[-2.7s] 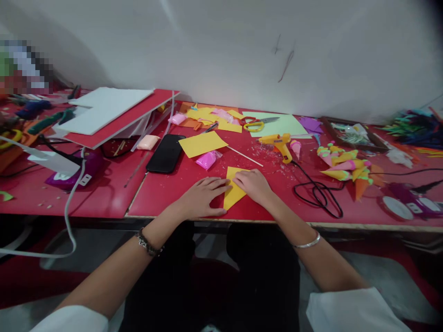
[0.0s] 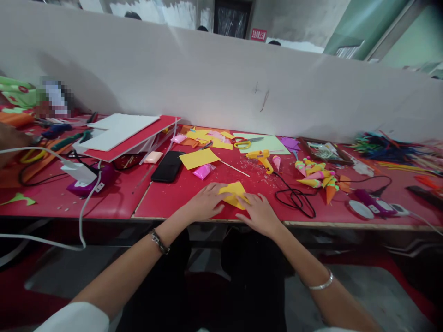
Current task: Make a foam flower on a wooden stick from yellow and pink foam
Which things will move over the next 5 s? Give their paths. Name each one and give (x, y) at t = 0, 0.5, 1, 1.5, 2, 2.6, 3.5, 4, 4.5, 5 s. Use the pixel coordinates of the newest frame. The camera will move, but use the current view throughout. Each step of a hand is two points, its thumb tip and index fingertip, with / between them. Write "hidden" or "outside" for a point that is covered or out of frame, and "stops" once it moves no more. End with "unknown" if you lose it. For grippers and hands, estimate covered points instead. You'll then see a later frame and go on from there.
folded yellow sheet: (234, 194) (235, 203) (234, 199) (234, 199) (237, 197) (231, 199) (232, 200) (233, 200) (240, 201) (240, 204)
left hand: (223, 207)/(232, 195) (230, 223)/(230, 206) (226, 210)/(228, 208) (222, 205)/(214, 207) (222, 209)/(234, 209) (207, 211)/(219, 208) (202, 211)/(217, 208) (210, 203)/(218, 199) (234, 204)/(232, 195) (232, 201)/(234, 190)
right hand: (236, 215)/(236, 199) (239, 224)/(236, 203) (237, 211)/(240, 213) (236, 203)/(242, 205) (237, 203)/(242, 205) (239, 209)/(228, 201) (258, 210)/(248, 205) (244, 202)/(238, 200) (247, 192)/(240, 196) (244, 193)/(242, 191)

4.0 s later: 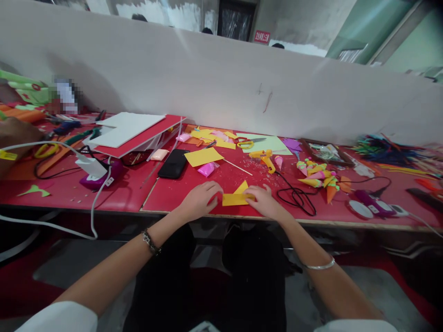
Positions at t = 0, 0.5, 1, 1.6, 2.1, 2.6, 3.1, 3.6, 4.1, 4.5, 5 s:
folded yellow sheet: (237, 196) (243, 198) (243, 201) (241, 203) (240, 203) (239, 201) (233, 199) (231, 191) (231, 189) (234, 190) (234, 195)
narrow yellow strip: hidden hidden hidden (248, 196) (255, 202) (260, 199) (235, 177) (204, 134) hidden hidden hidden
left hand: (215, 198)/(223, 195) (238, 201)/(235, 192) (236, 198)/(238, 188) (237, 198)/(238, 187) (237, 198)/(239, 187) (238, 197)/(238, 188) (230, 182)/(226, 187) (207, 139)/(204, 141) unknown
right hand: (248, 198)/(242, 197) (251, 190)/(243, 193) (248, 191)/(246, 189) (247, 197)/(248, 192) (256, 204)/(252, 200) (263, 199)/(258, 196) (242, 187)/(245, 176) (236, 201)/(240, 182) (239, 199)/(242, 180) (243, 194)/(235, 194) (247, 207)/(238, 200)

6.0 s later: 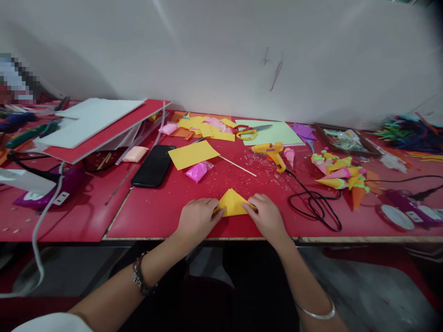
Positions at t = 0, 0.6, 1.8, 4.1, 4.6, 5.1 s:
folded yellow sheet: (233, 204) (231, 204) (232, 205) (241, 169) (235, 166) (220, 179)
left hand: (222, 209)/(214, 213) (220, 206)/(214, 209) (210, 218)/(226, 198) (220, 171)/(222, 169) (219, 169)/(217, 168) (212, 170)/(210, 174)
right hand: (244, 203)/(250, 212) (243, 200)/(249, 207) (238, 227)/(220, 217) unknown

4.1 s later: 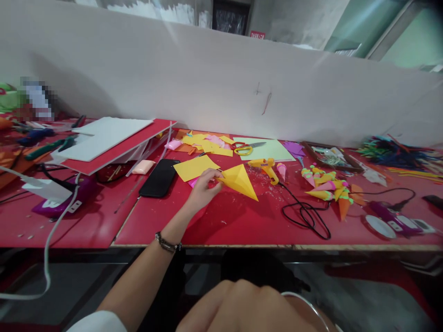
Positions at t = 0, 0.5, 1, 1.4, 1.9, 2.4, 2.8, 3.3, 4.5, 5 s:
folded yellow sheet: (238, 181) (233, 178) (221, 188) (216, 193) (223, 181) (223, 181) (228, 179) (230, 182) (225, 186) (225, 188)
left hand: (220, 183)/(222, 181) (219, 181)/(218, 180) (214, 181)/(212, 185) (207, 179)/(202, 183) (216, 183)/(213, 178) (216, 182)/(214, 176) (225, 186)/(224, 194) (224, 188)/(220, 194) (227, 188)/(228, 185) (227, 190)/(227, 187)

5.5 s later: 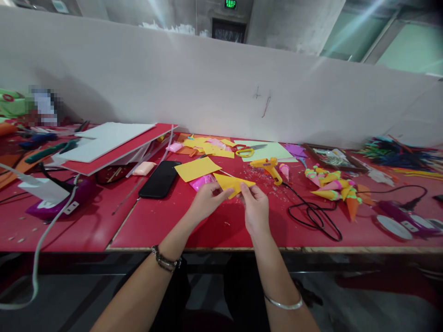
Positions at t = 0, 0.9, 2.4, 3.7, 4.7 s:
folded yellow sheet: (233, 184) (232, 181) (226, 189) (224, 196) (223, 191)
left hand: (234, 190)/(230, 196) (233, 192)/(235, 194) (228, 181)/(230, 194) (221, 183)/(224, 193) (224, 181)/(223, 193)
right hand: (243, 184)/(240, 189) (238, 187)/(234, 186) (236, 194)/(228, 185) (235, 192)/(235, 190) (236, 196)/(227, 190)

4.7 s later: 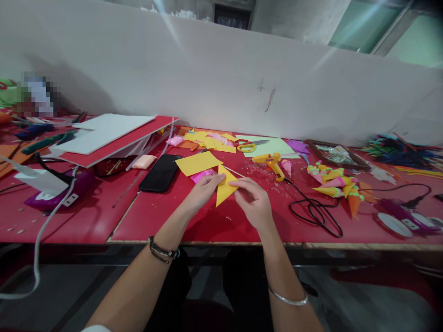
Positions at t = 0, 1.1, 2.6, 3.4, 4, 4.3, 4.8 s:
folded yellow sheet: (225, 185) (229, 179) (225, 190) (228, 176) stops
left hand: (226, 175)/(225, 187) (236, 188)/(235, 196) (227, 176)/(218, 189) (231, 178)/(224, 195) (228, 177)/(224, 192) (201, 177)/(202, 166) (186, 160)/(187, 160)
right hand: (239, 191)/(229, 185) (238, 186)/(235, 178) (230, 189)/(230, 201) (237, 183)/(230, 188) (244, 180)/(240, 192) (243, 184)/(238, 186) (243, 186)/(241, 178)

